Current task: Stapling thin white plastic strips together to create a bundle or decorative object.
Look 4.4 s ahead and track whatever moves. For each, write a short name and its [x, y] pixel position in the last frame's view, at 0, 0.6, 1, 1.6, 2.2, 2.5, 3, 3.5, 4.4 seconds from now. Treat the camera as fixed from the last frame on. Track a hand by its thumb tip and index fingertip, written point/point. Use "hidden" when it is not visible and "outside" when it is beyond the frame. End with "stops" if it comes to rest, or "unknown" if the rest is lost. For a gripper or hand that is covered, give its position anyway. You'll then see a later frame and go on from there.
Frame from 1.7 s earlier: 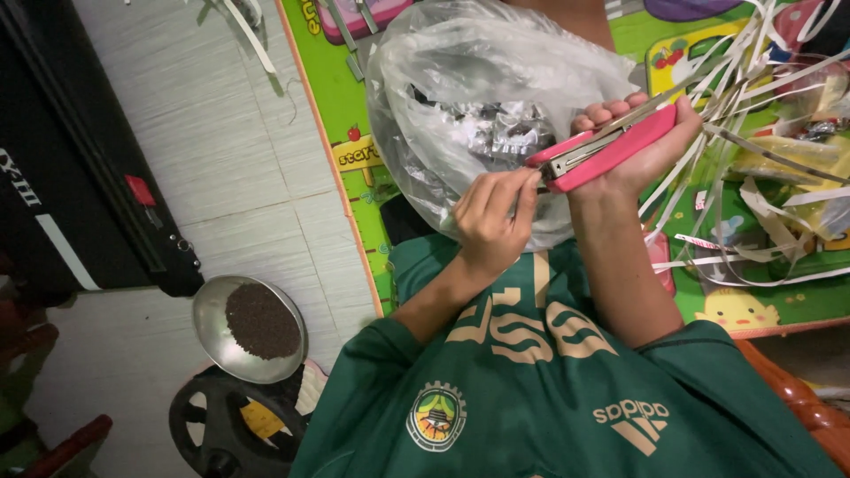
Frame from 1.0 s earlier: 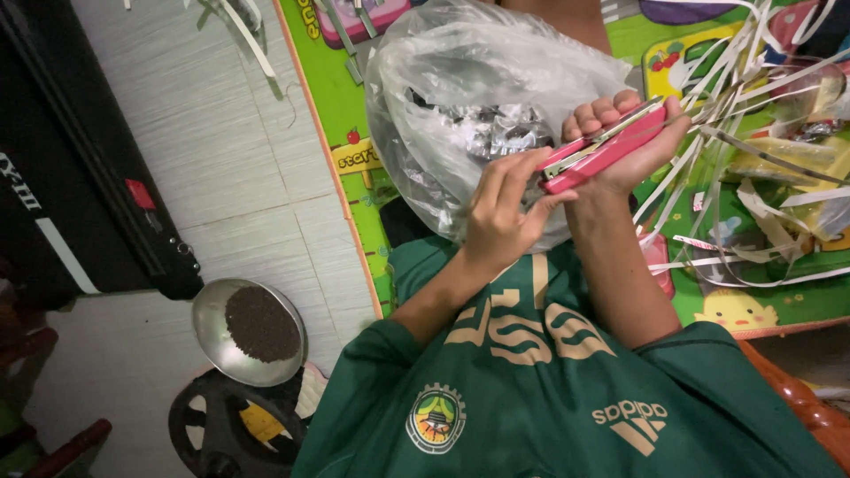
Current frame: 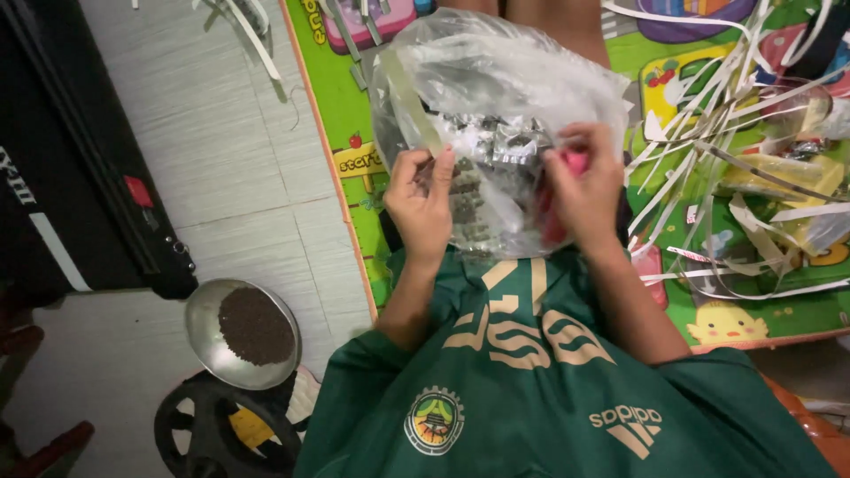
pink stapler: [558, 189] [540, 219] [540, 219] [540, 219] [540, 219] [540, 219] [540, 219] [540, 219] [552, 187]
white strip with clear sachets: [449, 166] [455, 164] [461, 166] [500, 175] [518, 179] [517, 179] [520, 180] [521, 182] [514, 180]
left hand: [452, 154]/[445, 158] [457, 153]/[448, 151] [454, 154]/[448, 139] [510, 168]/[508, 165] [517, 178]/[512, 158] [510, 172]/[513, 161] [513, 175]/[516, 169] [514, 174]/[517, 174] [502, 166]/[507, 171]
right hand: [543, 153]/[562, 134] [508, 164]/[530, 118] [492, 150]/[517, 129] [522, 176]/[534, 172] [529, 163]/[541, 157] [521, 165]/[531, 159] [523, 165]/[527, 166] [524, 166]/[530, 167] [540, 180]/[573, 130]

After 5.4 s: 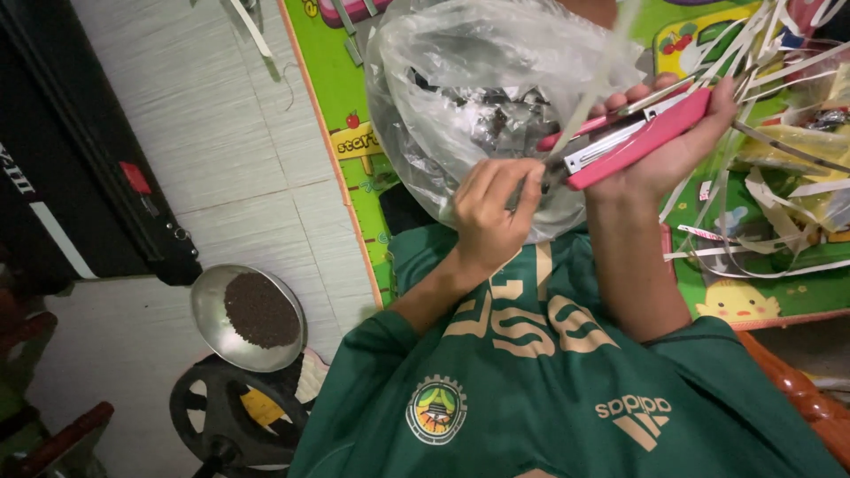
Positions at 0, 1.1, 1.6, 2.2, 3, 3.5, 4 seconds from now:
pink stapler: [631, 135] [623, 137] [616, 133] [618, 121] [644, 113] [534, 194] [551, 188]
white strip with clear sachets: [550, 162] [554, 173] [552, 164] [534, 181] [548, 176] [500, 170] [520, 171]
left hand: [538, 172]/[537, 165] [587, 189]/[559, 131] [574, 174]/[554, 135] [548, 151]/[529, 109] [558, 151]/[552, 148] [499, 126]/[497, 134] [513, 148]/[514, 160]
right hand: [732, 93]/[667, 93] [712, 94]/[652, 101] [694, 87]/[643, 102] [705, 78]/[658, 68] [730, 69]/[684, 60] [557, 134]/[545, 138] [532, 165]/[535, 150]

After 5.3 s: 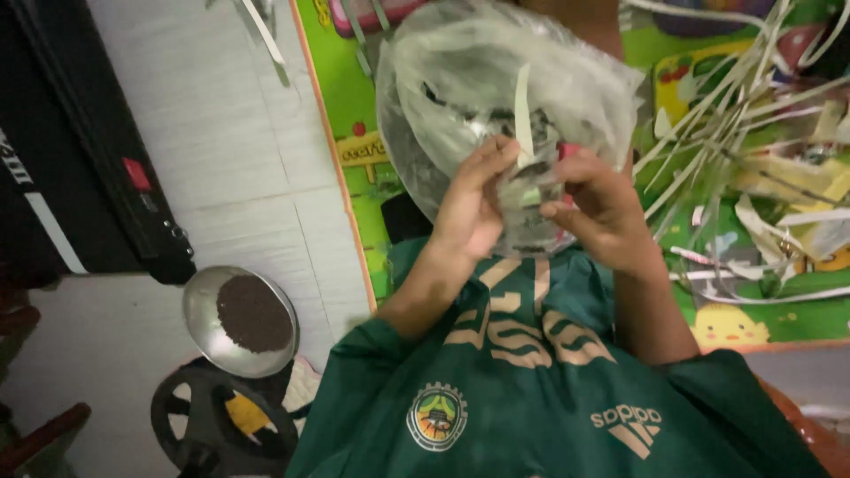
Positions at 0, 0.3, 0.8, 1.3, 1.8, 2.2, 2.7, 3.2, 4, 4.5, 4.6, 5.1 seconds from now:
left hand: [512, 146]/[513, 150] [511, 146]/[516, 147] [521, 145]/[535, 145] [513, 155]/[528, 151] [507, 141]/[520, 142] [529, 171]/[517, 142] [518, 156]/[515, 141] [512, 149]/[510, 149] [530, 167]/[517, 126] [517, 149]/[513, 150] [511, 153]/[506, 148] [522, 176]/[523, 127]
right hand: [544, 207]/[549, 176] [539, 212]/[557, 145] [544, 216]/[560, 146] [540, 214]/[561, 168] [535, 212]/[532, 163] [533, 215]/[555, 137] [535, 223]/[548, 174] [541, 213]/[547, 196] [533, 212]/[554, 149] [534, 225]/[538, 187] [532, 221]/[537, 204] [534, 213]/[530, 153]

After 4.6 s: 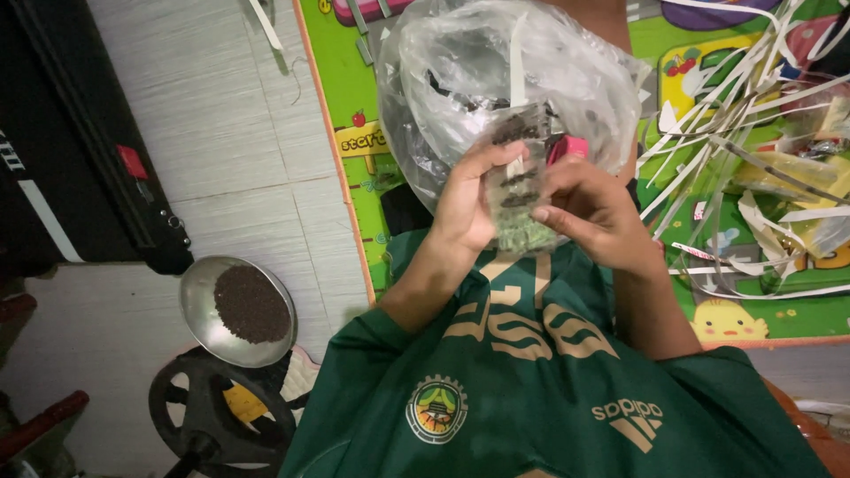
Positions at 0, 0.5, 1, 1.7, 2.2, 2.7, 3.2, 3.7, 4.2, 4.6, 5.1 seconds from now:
white strip with clear sachets: [521, 175] [526, 169] [517, 168] [517, 170] [520, 164] [516, 155] [516, 163] [514, 138] [485, 163] [476, 163] [478, 168]
left hand: [514, 143]/[509, 139] [526, 167]/[527, 116] [512, 135]/[504, 147] [507, 139]/[497, 152] [513, 126]/[505, 139] [515, 150]/[503, 118] [512, 141]/[518, 148] [527, 162]/[510, 115] [459, 122]/[477, 128] [460, 123]/[471, 132] [474, 129]/[476, 139]
right hand: [535, 214]/[540, 196] [537, 206]/[534, 144] [530, 222]/[532, 182] [541, 210]/[544, 194] [536, 202]/[519, 178] [532, 221]/[542, 158] [536, 215]/[536, 192] [517, 212]/[544, 155] [523, 238]/[516, 196] [550, 195]/[528, 171] [543, 147]/[527, 138]

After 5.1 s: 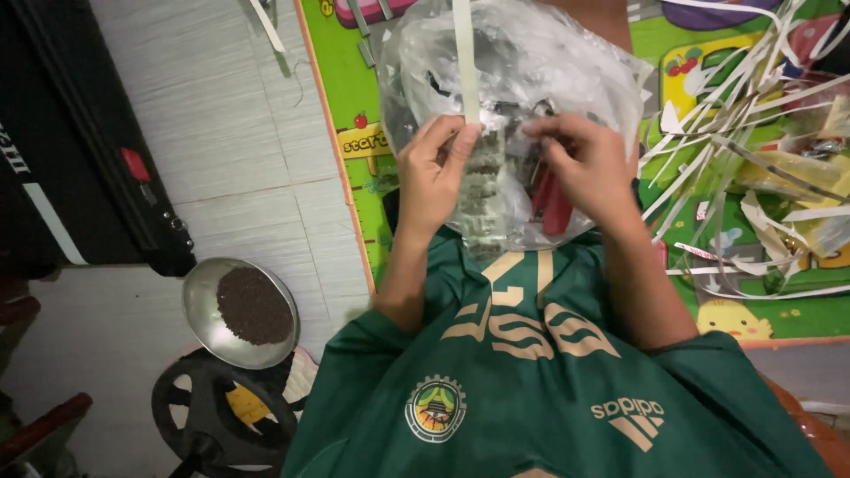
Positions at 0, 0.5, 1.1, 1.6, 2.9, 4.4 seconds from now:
pink stapler: [554, 199] [554, 199] [554, 199] [554, 199] [570, 183] [631, 139]
white strip with clear sachets: [481, 166] [499, 168] [528, 164] [534, 168] [528, 165] [565, 161]
small clear sachet: [534, 122] [557, 162] [537, 148] [537, 157] hidden hidden
left hand: [476, 126]/[479, 136] [503, 130]/[504, 110] [525, 155]/[529, 139] [526, 150]/[530, 130] [521, 146]/[521, 148] [554, 165]/[555, 154]
right hand: [546, 145]/[530, 136] [571, 152]/[571, 150] [543, 138]/[567, 104] [539, 146]/[545, 145] [560, 169]/[593, 116] [717, 109]/[661, 97]

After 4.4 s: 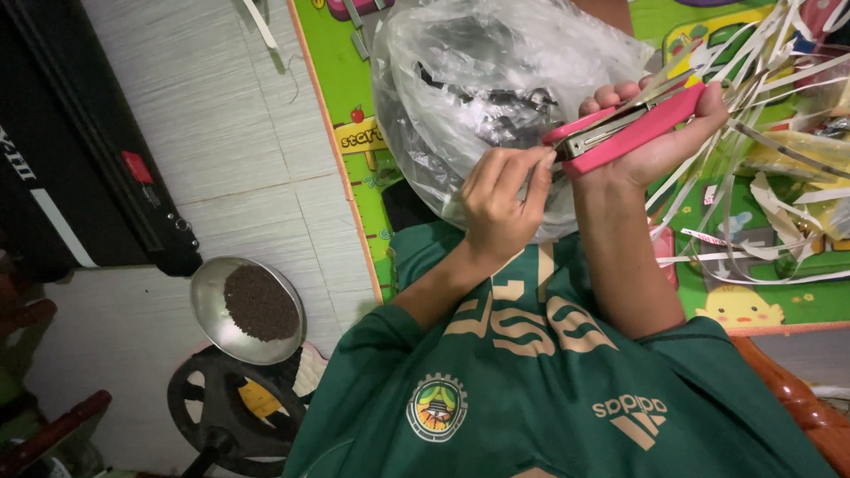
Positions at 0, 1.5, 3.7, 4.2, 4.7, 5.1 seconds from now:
pink stapler: [627, 129] [618, 121] [532, 165] stops
left hand: [547, 159]/[547, 148] [588, 169]/[559, 119] unknown
right hand: [718, 94]/[658, 83] [701, 82]/[639, 87] [594, 143]/[576, 132] [638, 170]/[620, 162] [724, 123]/[733, 116] [657, 119]/[671, 116]

